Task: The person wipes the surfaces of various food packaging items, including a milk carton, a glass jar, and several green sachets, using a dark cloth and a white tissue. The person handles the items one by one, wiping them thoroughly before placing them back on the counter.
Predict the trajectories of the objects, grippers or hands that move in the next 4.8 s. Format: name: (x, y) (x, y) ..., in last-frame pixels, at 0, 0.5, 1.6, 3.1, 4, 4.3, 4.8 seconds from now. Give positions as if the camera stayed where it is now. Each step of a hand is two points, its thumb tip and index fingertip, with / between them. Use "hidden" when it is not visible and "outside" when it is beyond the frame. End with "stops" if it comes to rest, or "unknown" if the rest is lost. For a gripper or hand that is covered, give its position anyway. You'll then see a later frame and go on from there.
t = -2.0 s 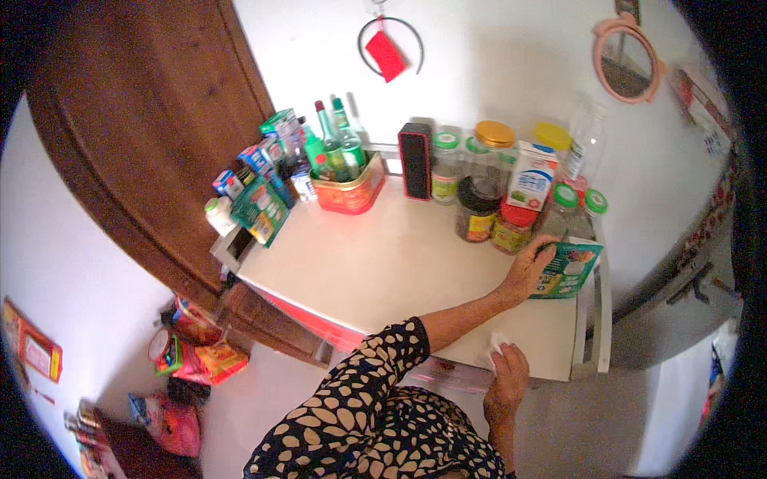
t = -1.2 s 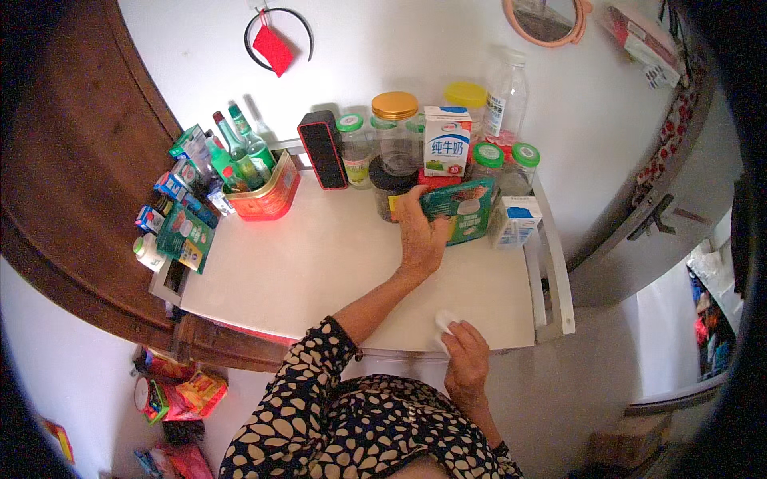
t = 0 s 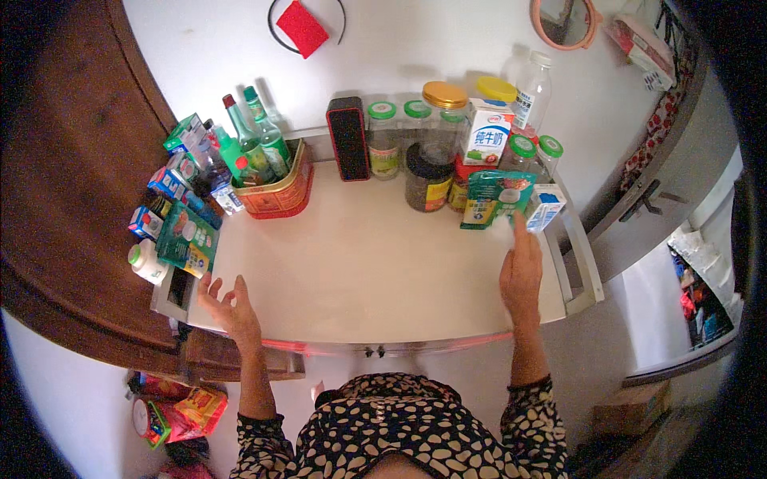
green sachet: (188, 239) (188, 239) (283, 277) (295, 281) (261, 272) (262, 271) (273, 282)
white tissue: (508, 228) (507, 206) (470, 244) (259, 289) (311, 277) (274, 323) (247, 301)
left hand: (240, 280)/(209, 273) (217, 277)/(180, 279) (277, 295)/(276, 277) (253, 296)/(288, 274) (238, 285)/(265, 263) (230, 290)/(259, 267) (240, 306)/(256, 272)
right hand: (513, 250)/(515, 214) (523, 217)/(522, 185) (466, 266)/(475, 250) (277, 333)/(263, 308) (319, 317)/(311, 288) (296, 356)/(278, 334) (261, 322)/(249, 307)

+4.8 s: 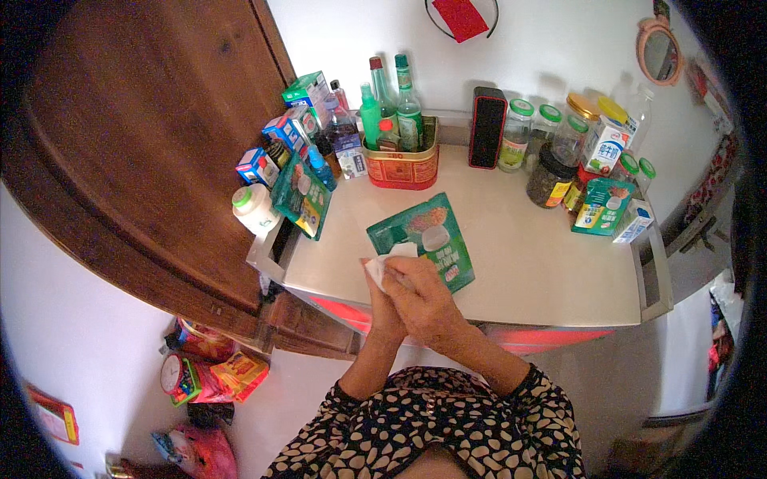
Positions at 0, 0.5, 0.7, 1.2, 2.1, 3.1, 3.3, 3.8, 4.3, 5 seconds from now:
green sachet: (423, 245) (405, 236) (395, 238) (440, 239) (428, 249) (389, 243) (389, 248) (396, 253) (395, 244) (366, 243)
white tissue: (388, 262) (402, 254) (418, 278) (409, 266) (390, 241) (406, 254) (444, 242) (485, 224) (379, 270) (385, 285)
left hand: (366, 269)/(394, 235) (368, 251)/(407, 238) (359, 247)/(392, 234) (397, 252)/(394, 236) (370, 264)/(405, 243) (357, 255)/(382, 238) (366, 253)/(386, 235) (369, 255)/(389, 239) (347, 257)/(382, 241) (334, 255)/(353, 238)
right hand: (398, 287)/(390, 269) (403, 290)/(398, 270) (425, 304)/(422, 289) (466, 267)/(466, 251) (395, 275)/(390, 252) (416, 295)/(410, 273) (448, 274)/(449, 244) (485, 259)/(479, 233) (393, 314)/(385, 293) (401, 315)/(392, 294)

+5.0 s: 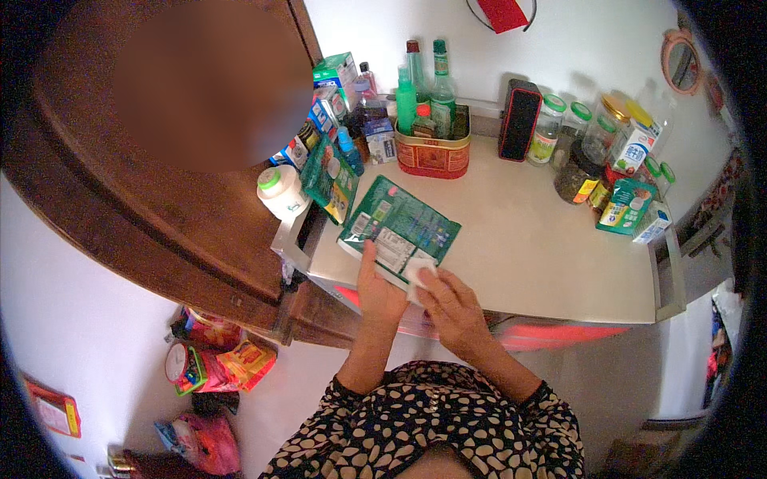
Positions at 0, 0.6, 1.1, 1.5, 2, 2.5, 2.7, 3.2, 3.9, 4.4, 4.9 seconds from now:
green sachet: (399, 231) (421, 230) (447, 230) (451, 260) (459, 235) (510, 231) (577, 223) (640, 221) (632, 218) (629, 209) (628, 211)
white tissue: (419, 275) (429, 278) (458, 256) (507, 254) (414, 252) (522, 263) (593, 278) (614, 288) (608, 294) stops
left hand: (365, 242)/(385, 225) (372, 244)/(415, 228) (445, 271)/(426, 224) (424, 250)/(432, 238) (393, 232)/(427, 231) (457, 223)/(466, 210) (532, 219)/(533, 207) (610, 214)/(607, 204) (595, 237)/(589, 227) (593, 225)/(585, 215) (589, 218)/(578, 201)
right hand: (435, 306)/(427, 285) (445, 310)/(437, 283) (464, 279)/(467, 254) (506, 260)/(503, 245) (422, 291)/(418, 270) (528, 292)/(528, 272) (595, 300)/(597, 280) (614, 312)/(618, 295) (609, 316)/(612, 300) stops

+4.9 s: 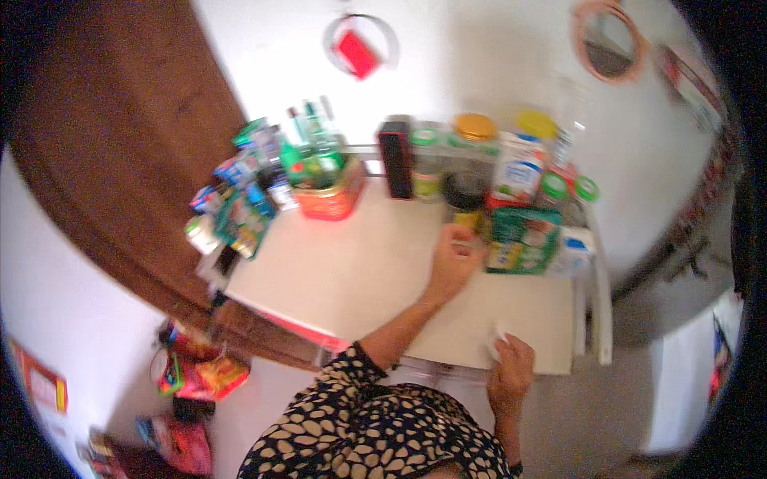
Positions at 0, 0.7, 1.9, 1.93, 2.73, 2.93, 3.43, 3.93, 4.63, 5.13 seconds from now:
green sachet: (243, 224) (245, 224) (304, 258) (309, 256) (362, 288) (372, 280) (361, 275) (356, 277) (374, 289) (360, 282)
white tissue: (497, 340) (515, 331) (517, 332) (519, 342) (373, 253) (324, 268) (331, 286) (337, 311) (335, 254) (354, 318)
left hand: (482, 253)/(468, 235) (261, 247)/(240, 247) (292, 275)/(294, 262) (298, 278)/(301, 263) (357, 288)/(368, 273) (356, 308)/(365, 288) (329, 272)/(356, 272) (330, 272)/(358, 272) (331, 270)/(367, 272) (340, 274)/(368, 276)
right hand: (505, 362)/(501, 344) (519, 346)/(521, 326) (520, 352)/(524, 331) (516, 352)/(521, 330) (373, 281)/(372, 259) (338, 293)/(330, 272) (338, 313)/(336, 291) (344, 337)/(341, 309) (335, 294)/(334, 274) (361, 344)/(355, 321)

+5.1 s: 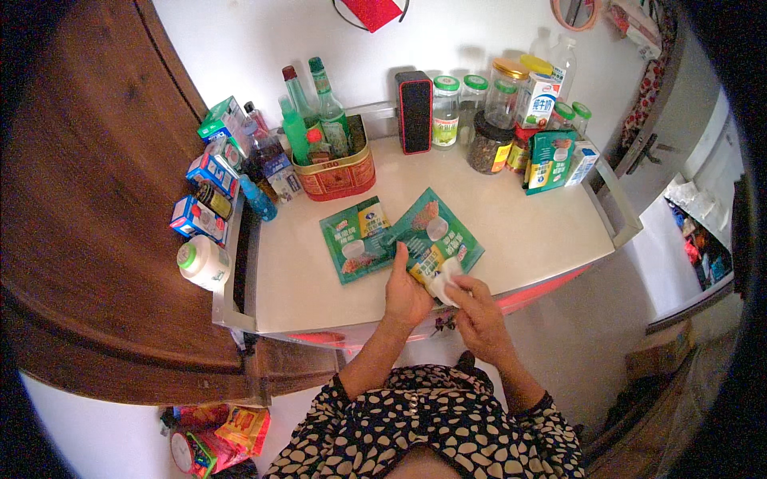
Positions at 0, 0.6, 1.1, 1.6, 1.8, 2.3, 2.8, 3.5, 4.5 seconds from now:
green sachet: (433, 242) (428, 237) (413, 245) (424, 270) (415, 282) (395, 273) (410, 299) (376, 283) (435, 249)
white tissue: (447, 280) (408, 267) (450, 247) (408, 269) (446, 227) (427, 268) (393, 233) (404, 284) hidden
left hand: (400, 245)/(429, 236) (373, 253)/(410, 241) (378, 262)/(395, 235) (380, 299)/(401, 268) (369, 306)/(387, 271) (387, 286)/(384, 264) (378, 291)/(397, 263) (334, 304)/(353, 265) (406, 265)/(377, 243)
right hand: (465, 303)/(453, 281) (428, 304)/(414, 284) (466, 277)/(454, 256) (438, 293)/(423, 279) (458, 252)/(450, 232) (444, 295)/(439, 280) (416, 268)/(400, 247) (425, 321)/(411, 298) (470, 277)/(459, 258)

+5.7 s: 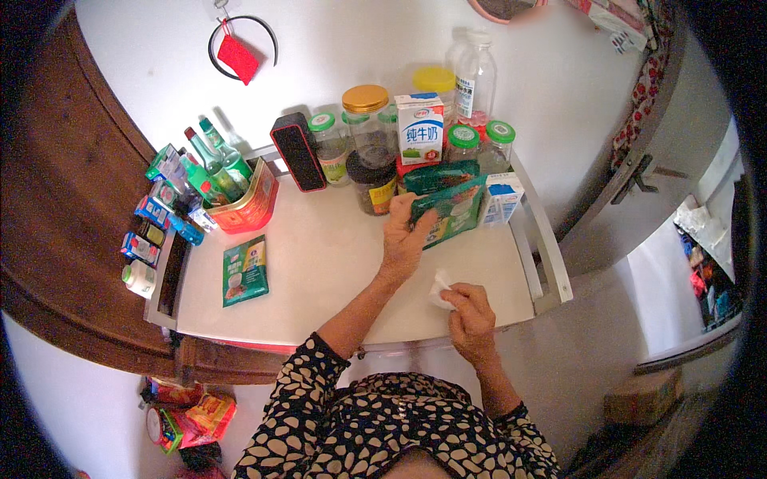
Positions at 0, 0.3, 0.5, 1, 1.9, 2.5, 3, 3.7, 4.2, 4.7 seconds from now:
small green sachet: (244, 271) (244, 271) (244, 271) (244, 271) (255, 277) (265, 302) (269, 290) (254, 302) (261, 309) (240, 302)
white tissue: (441, 289) (436, 292) (435, 294) (442, 297) (452, 278) (246, 279) (237, 306) (275, 273) (225, 277) (266, 281)
left hand: (433, 217)/(425, 201) (437, 226)/(411, 193) (431, 242)/(402, 207) (406, 225)/(366, 196) (243, 272)/(242, 262) (235, 294)/(251, 271) (218, 299)/(245, 271) (234, 306)/(252, 285) (228, 310)/(257, 292) (217, 306)/(236, 283)
right hand: (458, 313)/(448, 295) (456, 313)/(444, 299) (454, 314)/(443, 299) (461, 313)/(449, 297) (468, 295)/(459, 276) (261, 308)/(249, 286) (256, 336)/(241, 317) (284, 305)/(278, 280) (242, 311)/(231, 288) (273, 317)/(267, 290)

